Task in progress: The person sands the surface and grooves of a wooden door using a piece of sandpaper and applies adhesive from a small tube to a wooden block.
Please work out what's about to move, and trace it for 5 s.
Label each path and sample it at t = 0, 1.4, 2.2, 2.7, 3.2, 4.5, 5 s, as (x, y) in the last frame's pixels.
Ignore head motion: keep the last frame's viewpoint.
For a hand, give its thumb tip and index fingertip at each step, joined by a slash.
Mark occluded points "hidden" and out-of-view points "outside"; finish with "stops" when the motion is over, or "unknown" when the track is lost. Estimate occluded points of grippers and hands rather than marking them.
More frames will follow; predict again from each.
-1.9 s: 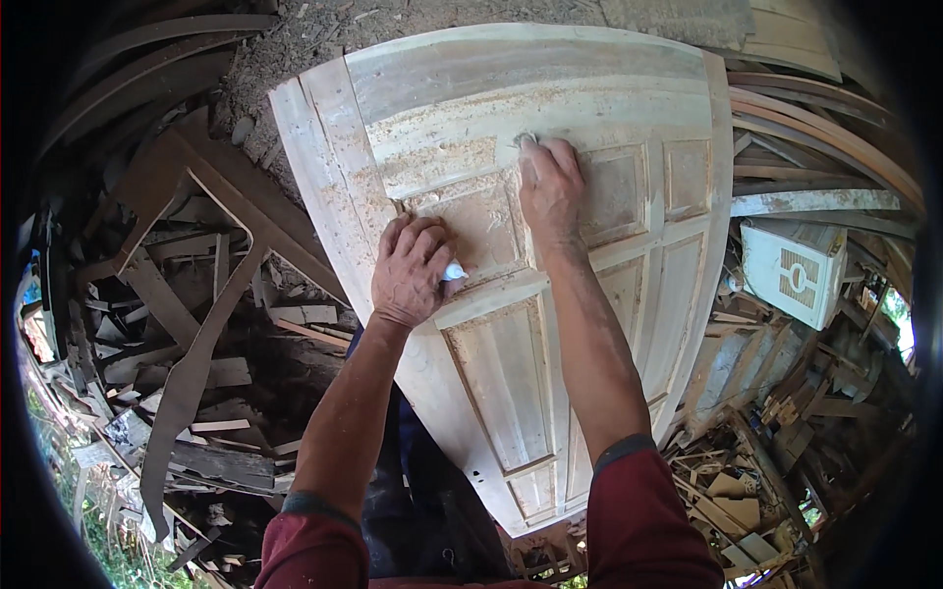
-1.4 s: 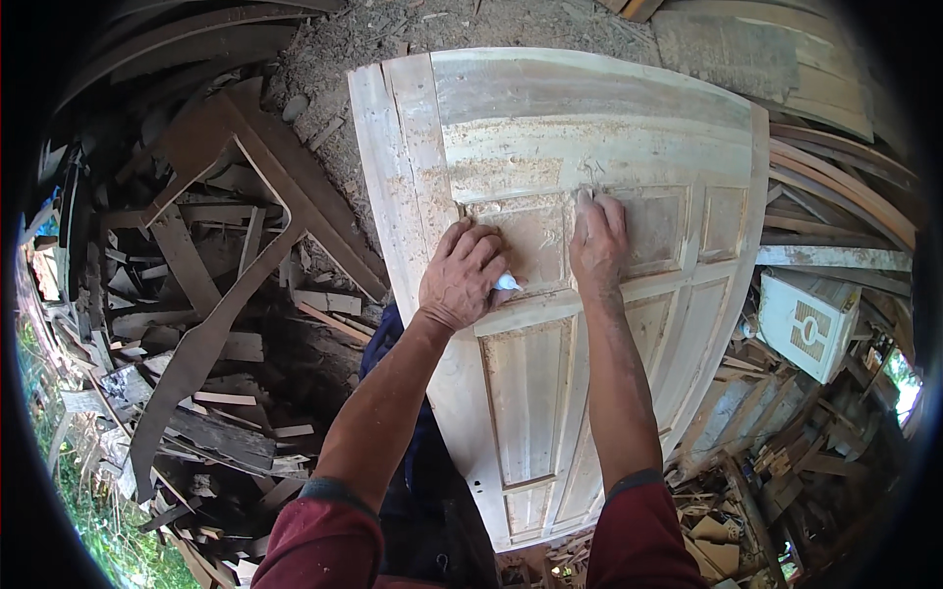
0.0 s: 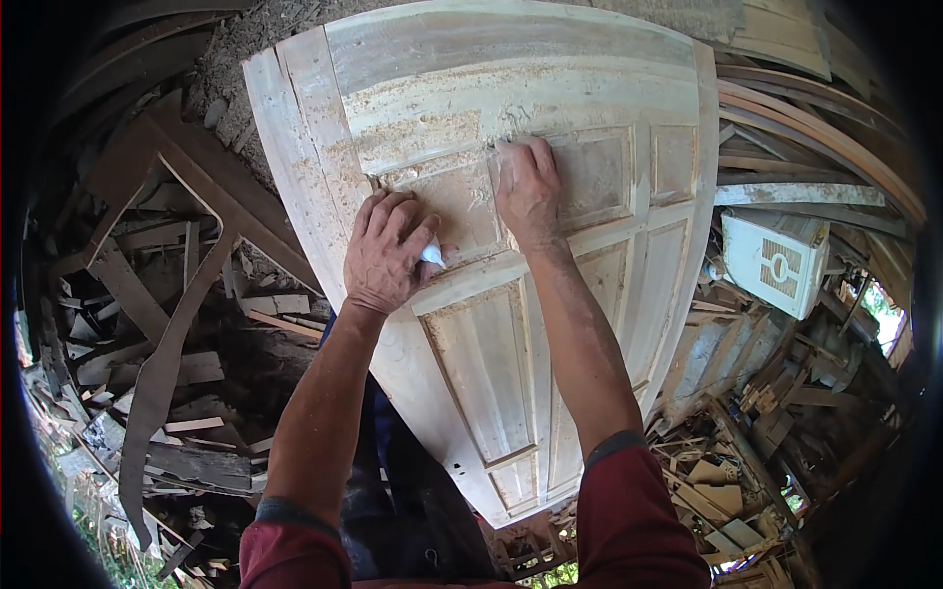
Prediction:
small white glue bottle: (432, 255) (415, 248) (502, 251) (546, 210) (538, 209) (536, 198) (534, 199)
folded gray sandpaper: (502, 149) (498, 111) (653, 149) (628, 137) (642, 162) (624, 216) (608, 230)
left hand: (446, 247)/(435, 217) (438, 241)/(426, 212) (528, 253)/(520, 218) (561, 217)/(557, 187) (551, 213)/(551, 183) (552, 209)/(551, 175) (551, 211)/(545, 175)
right hand: (503, 158)/(501, 142) (499, 119)/(502, 108) (650, 148)/(656, 143) (613, 143)/(620, 137) (638, 174)/(642, 164) (610, 233)/(630, 216) (592, 247)/(614, 225)

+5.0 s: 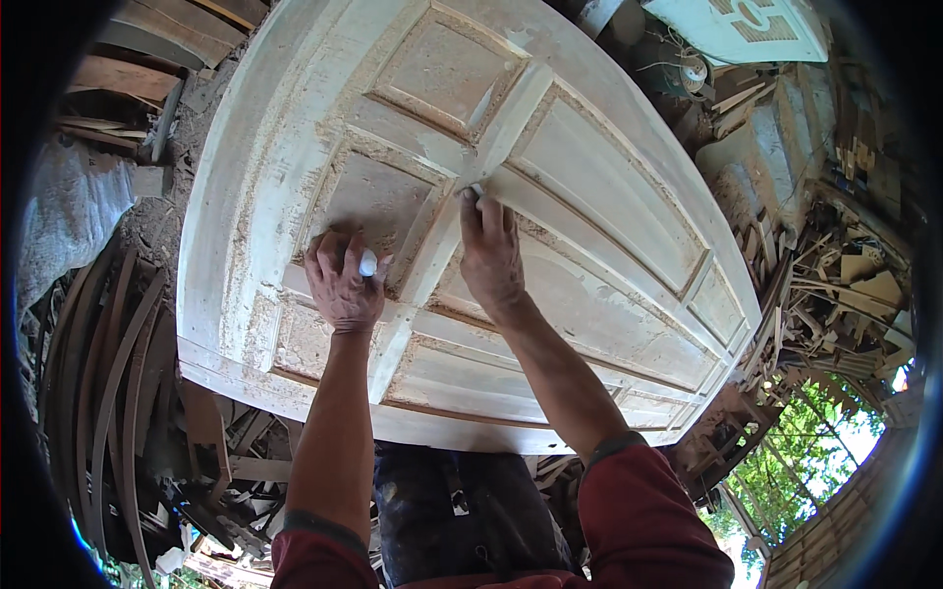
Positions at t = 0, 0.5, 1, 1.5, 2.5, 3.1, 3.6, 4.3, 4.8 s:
folded gray sandpaper: (471, 194) (489, 153) (481, 155) (487, 152) (488, 166) (482, 161) (488, 168) (475, 130) (479, 148)
right hand: (473, 225)/(469, 187) (483, 183)/(490, 145) (485, 183)/(479, 150) (475, 184)/(482, 153) (487, 194)/(492, 160) (484, 187)/(483, 151) (484, 196)/(487, 168) (486, 145)/(490, 144) (490, 181)/(485, 148)

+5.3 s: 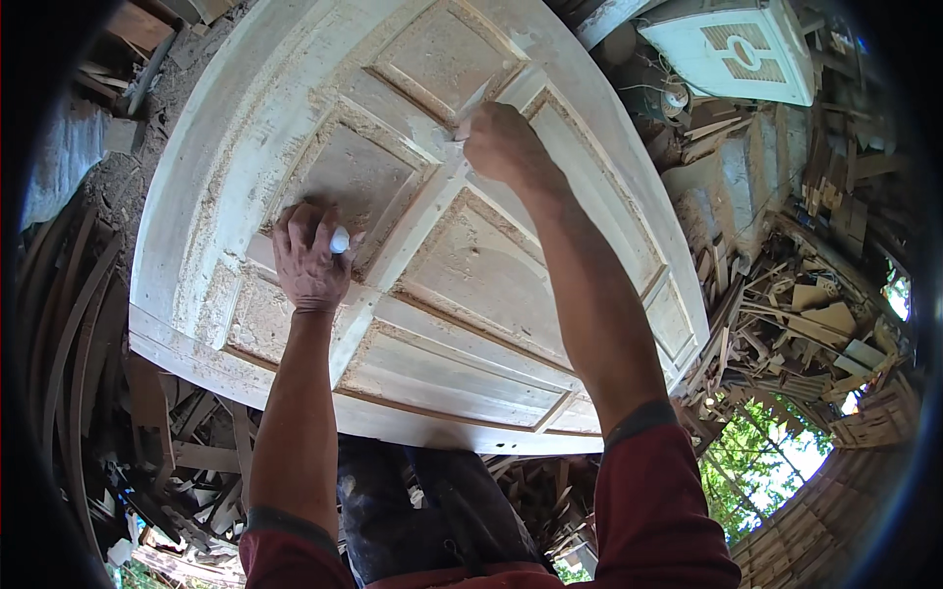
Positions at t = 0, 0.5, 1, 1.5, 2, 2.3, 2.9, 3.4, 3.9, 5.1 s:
small white glue bottle: (339, 240) (350, 237) (350, 240) (381, 227) (491, 176) (490, 181) (489, 178) (492, 178) (491, 177) (389, 121)
folded gray sandpaper: (463, 131) (494, 105) (413, 300) stops
right hand: (471, 144)/(473, 153) (483, 148)/(482, 118) (391, 260)/(384, 221) (374, 239)/(386, 217) (483, 187)/(498, 161) (486, 189)/(497, 170) (486, 188)/(494, 168) (491, 187)/(496, 168) (486, 184)/(491, 171) (379, 131)/(392, 115)

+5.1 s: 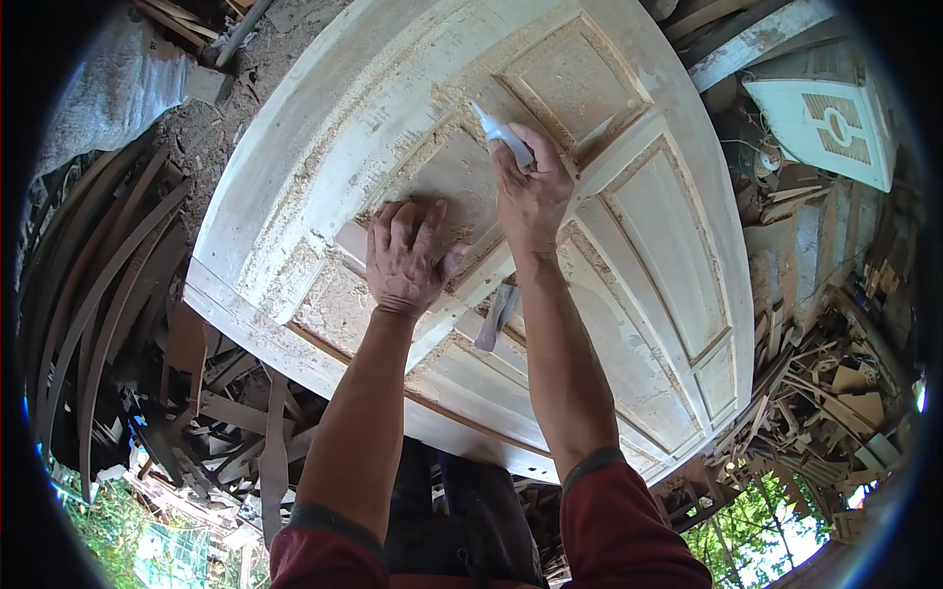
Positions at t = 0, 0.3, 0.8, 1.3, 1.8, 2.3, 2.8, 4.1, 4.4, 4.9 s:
small white glue bottle: (504, 137) (496, 135) (501, 134) (498, 133) (496, 151) (477, 214) (474, 238) (424, 214) (424, 214) (407, 253)
left hand: (467, 244)/(437, 201) (463, 242)/(439, 204) (467, 243)/(441, 203) (466, 242)/(441, 202) (467, 239)/(449, 202) (415, 267)/(395, 221) (360, 263)/(367, 212) (398, 302)/(381, 271) (400, 302)/(380, 272) (392, 301)/(370, 265)
right hand: (493, 145)/(508, 132) (489, 142)/(505, 130) (490, 142)/(505, 129) (494, 137)/(506, 125) (493, 157)/(502, 141) (483, 214)/(484, 184) (478, 240)/(481, 212) (417, 221)/(426, 201) (416, 220)/(428, 202) (400, 264)/(416, 238)

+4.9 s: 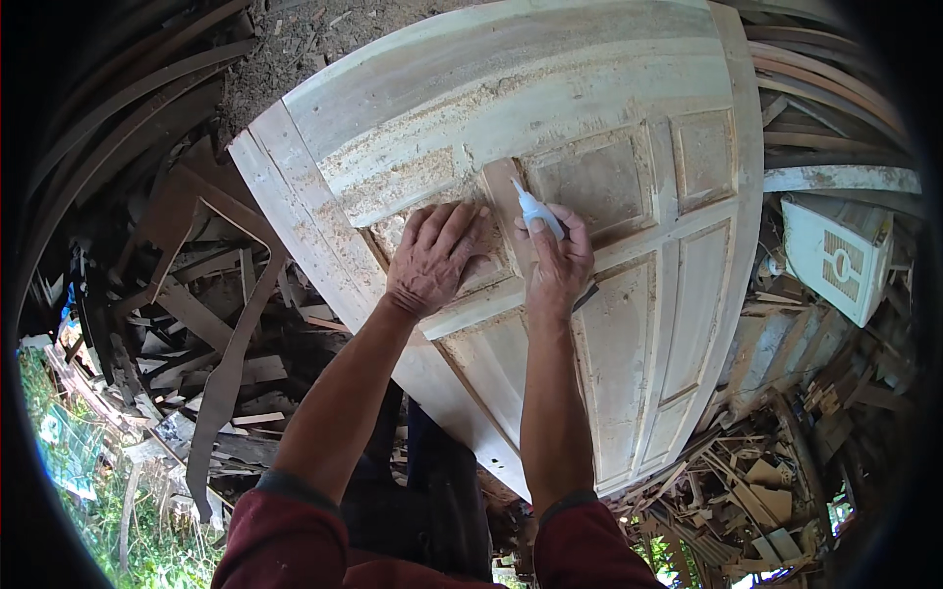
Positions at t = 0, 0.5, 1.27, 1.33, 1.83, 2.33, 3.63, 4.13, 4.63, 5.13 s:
small white glue bottle: (538, 215) (528, 219) (516, 208) (517, 209) (516, 211) (515, 214) (462, 55) (331, 62) (389, 24) (347, 204)
left hand: (477, 252)/(484, 209) (455, 148)/(432, 67) (394, 147)/(371, 98) (395, 146)/(373, 97) unknown
right hand: (534, 222)/(547, 206) (524, 226)/(539, 210) (508, 215)/(524, 203) (508, 214)/(525, 202) (508, 217)/(524, 204) (507, 218)/(523, 207) (459, 77)/(437, 47) (347, 52)/(319, 59) (398, 13)/(377, 15) (351, 212)/(348, 175)

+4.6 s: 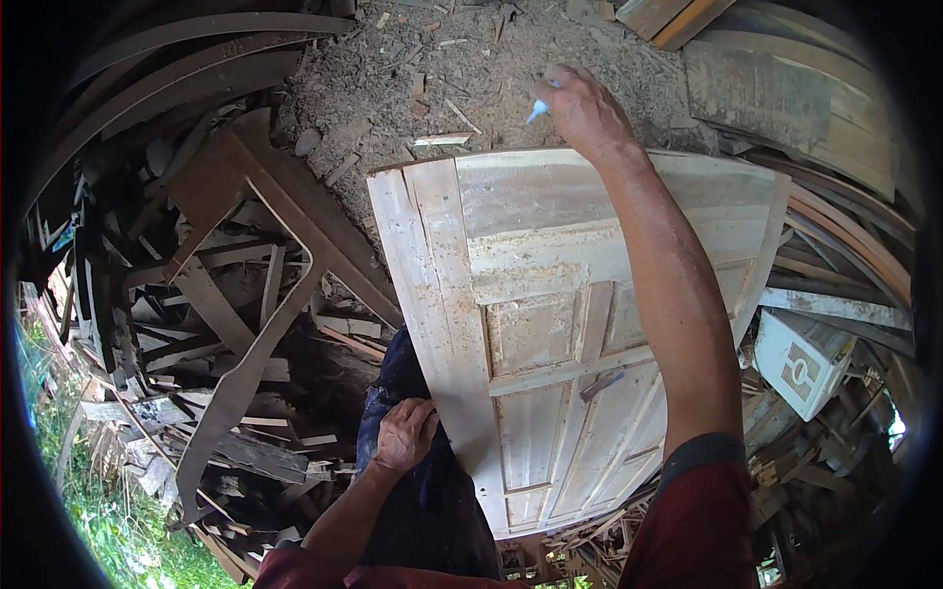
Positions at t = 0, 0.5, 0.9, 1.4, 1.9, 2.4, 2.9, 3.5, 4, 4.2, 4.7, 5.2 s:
small white glue bottle: (539, 107) (489, 293) (524, 229) (496, 209) (489, 205) (512, 214) (519, 215) (522, 214) (504, 211) (516, 210) (519, 213) (525, 208)
folded gray sandpaper: (601, 386) (601, 386) (598, 378) (606, 272) (600, 276) (562, 288) (564, 289) (717, 272) (679, 269) (681, 272) (695, 264) (692, 307)
left hand: (437, 416)/(436, 402) (504, 314)/(487, 261) (546, 239)/(533, 209) (521, 215)/(501, 185) (511, 208)/(491, 180) (537, 217)/(514, 191) (545, 218)/(520, 192) (542, 218)/(520, 191) (532, 213)/(505, 184) (544, 217)/(516, 189) (546, 221)/(521, 193) (548, 219)/(527, 192)
right hand: (553, 102)/(531, 91) (488, 299)/(507, 274) (587, 368)/(623, 366) (582, 284)/(608, 266) (567, 288)/(589, 265) (553, 301)/(563, 286) (552, 309)/(562, 287) (686, 277)/(705, 261) (653, 280)/(670, 262) (660, 283)/(667, 264) (708, 275)/(701, 254) (678, 322)/(686, 298)

